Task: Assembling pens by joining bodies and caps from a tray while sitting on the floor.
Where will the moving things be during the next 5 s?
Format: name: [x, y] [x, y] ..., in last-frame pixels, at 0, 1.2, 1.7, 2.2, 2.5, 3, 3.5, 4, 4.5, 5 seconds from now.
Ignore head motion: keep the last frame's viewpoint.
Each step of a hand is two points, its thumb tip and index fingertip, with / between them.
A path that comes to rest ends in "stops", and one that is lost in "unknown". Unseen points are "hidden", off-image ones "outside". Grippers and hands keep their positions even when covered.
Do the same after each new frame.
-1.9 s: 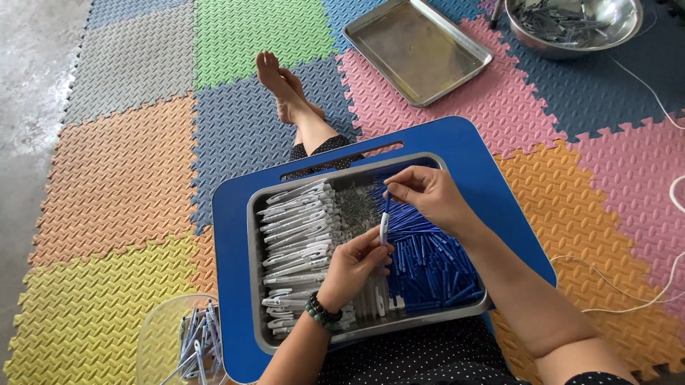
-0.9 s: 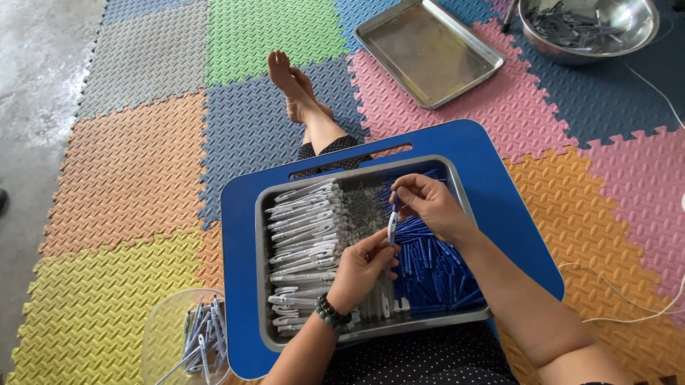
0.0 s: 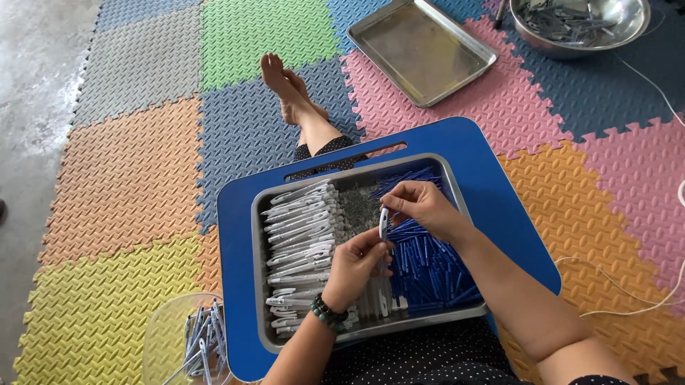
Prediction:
white pen barrel: [383, 230] [313, 238] hidden hidden hidden hidden hidden hidden hidden hidden
left hand: [380, 245]/[381, 225] [314, 244]/[316, 223] [166, 345]/[144, 341] [351, 245]/[361, 228] [344, 255]/[358, 245] [384, 237]/[378, 225] [382, 244]/[376, 228] [374, 243]/[367, 222] [379, 249]/[370, 225] [385, 255]/[371, 225]
right hand: [385, 198]/[384, 202] [387, 200]/[383, 195] [380, 229]/[376, 228] [380, 214]/[376, 207] [384, 210]/[379, 205] [384, 216]/[383, 204] [385, 235]/[377, 230] [423, 215]/[425, 213] [424, 213]/[427, 204] [386, 227]/[376, 214]

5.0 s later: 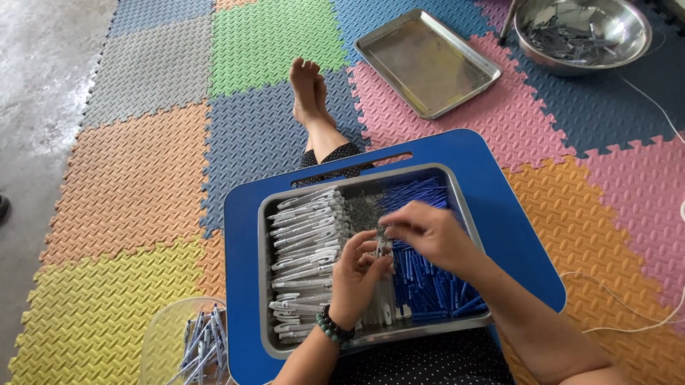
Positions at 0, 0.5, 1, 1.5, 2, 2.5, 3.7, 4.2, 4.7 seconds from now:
white pen barrel: [381, 246] [386, 252] [378, 248] [376, 246] [374, 241] [386, 246] [388, 245] [393, 235] [396, 237]
blue pen cap: hidden hidden hidden hidden hidden [397, 230] [395, 229] [402, 210] hidden
left hand: [389, 263]/[376, 233] [395, 266]/[384, 240] [385, 259]/[378, 231] [380, 260]/[374, 224] [378, 254]/[372, 223] [388, 258]/[389, 235] [391, 260]/[392, 239] [388, 262]/[389, 245] [389, 263]/[393, 248]
right hand: [391, 235]/[382, 222] [402, 207]/[398, 195] [418, 229]/[416, 225] [432, 236]/[432, 234] [435, 237]/[436, 238] [409, 233]/[401, 227] [395, 226]/[390, 220] [404, 206]/[400, 209] [406, 212]/[399, 214]

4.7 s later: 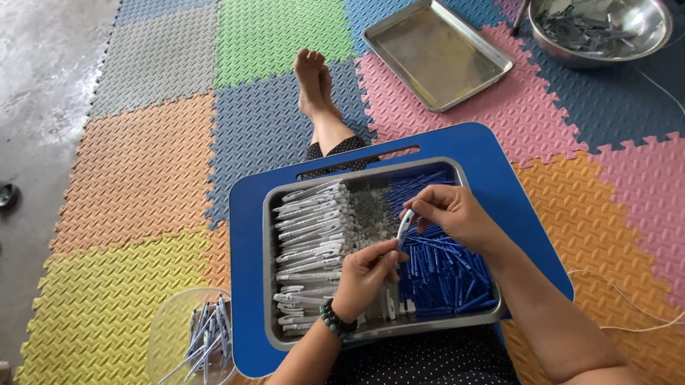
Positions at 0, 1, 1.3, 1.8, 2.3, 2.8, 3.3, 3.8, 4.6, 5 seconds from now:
right hand: [413, 207]/[406, 208] [377, 226]/[386, 230] [388, 219]/[387, 219] [390, 224]/[389, 217] [390, 222]/[381, 209] [392, 217]/[383, 205] [394, 217]/[393, 206] [396, 226]/[391, 221] [448, 224]/[446, 219] [441, 205]/[435, 204]

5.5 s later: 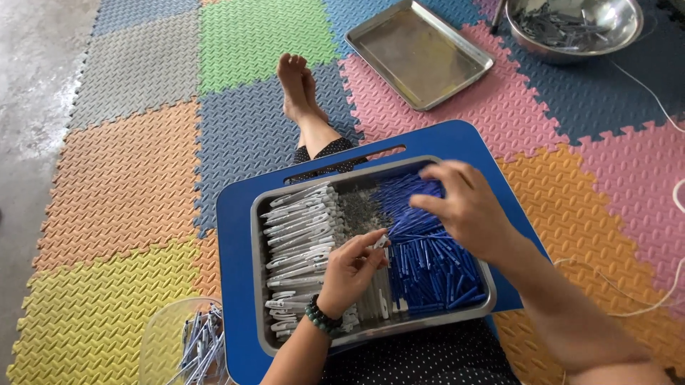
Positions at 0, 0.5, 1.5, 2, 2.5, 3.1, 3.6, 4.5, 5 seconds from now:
white pen barrel: [380, 245] [373, 242] [373, 237] [358, 229] [374, 238] [374, 237] [376, 238] [379, 229] [378, 230]
blue pen cap: hidden hidden [385, 224] [384, 239] [382, 215] [373, 212] [377, 211] [383, 204] [384, 206]
left hand: [379, 249]/[382, 227] [372, 248]/[373, 222] [374, 251]/[374, 224] [366, 239]/[360, 221] [376, 248]/[375, 228] [374, 251]/[376, 224] [379, 256]/[379, 227] [375, 251]/[379, 227] [373, 255]/[377, 236]
right hand: [430, 194]/[413, 199] [404, 218]/[393, 217] [389, 225]/[383, 221] [388, 249]/[387, 232] [393, 206]/[389, 193] [371, 203]/[368, 190] [377, 203]/[376, 191] [383, 198]/[379, 191] [388, 195]/[384, 194]

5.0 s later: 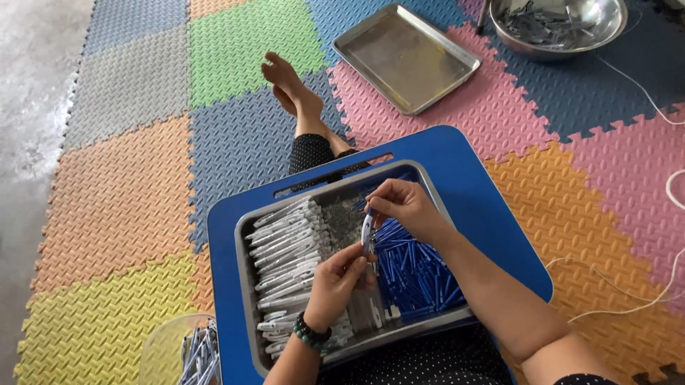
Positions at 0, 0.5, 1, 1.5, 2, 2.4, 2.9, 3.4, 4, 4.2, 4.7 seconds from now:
white pen barrel: [366, 237] [365, 237] [367, 236] [370, 237] [367, 235] [317, 241] [163, 348] hidden hidden hidden hidden
left hand: [362, 262]/[366, 242] [361, 260]/[364, 243] [362, 257]/[364, 239] [365, 257]/[367, 242] [362, 255]/[365, 239] [318, 249]/[314, 230] [174, 359]/[168, 354] [212, 300]/[196, 286] [352, 267]/[340, 260] [353, 264]/[342, 258] [364, 236]/[358, 231]
right hand: [373, 202]/[370, 201] [367, 207]/[369, 212] [370, 207]/[372, 213] [373, 208]/[370, 213] [373, 203]/[366, 205] [397, 177]/[390, 173] [369, 224]/[371, 219] [368, 227]/[373, 225] [368, 216]/[371, 217] [369, 211]/[372, 209] [364, 225]/[365, 216]

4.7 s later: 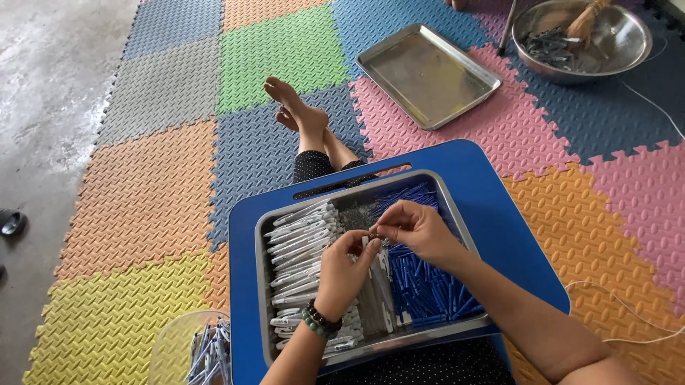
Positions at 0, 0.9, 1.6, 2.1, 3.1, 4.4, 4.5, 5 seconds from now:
white pen barrel: hidden [365, 244] [368, 245] [379, 254] [374, 242] [372, 243] [372, 244] [359, 254]
left hand: [377, 242]/[372, 237] [373, 244]/[368, 240] [378, 250]/[367, 243] [385, 256]/[376, 250] [369, 256]/[372, 237] [369, 259]/[371, 238] [368, 258]/[370, 237] [359, 257]/[335, 220]
right hand: [378, 231]/[380, 222] [382, 250]/[377, 241] [386, 231]/[383, 229] [380, 246]/[378, 243] [436, 237]/[434, 232] [417, 254]/[419, 257] [420, 260]/[421, 257] [425, 268]/[429, 261]

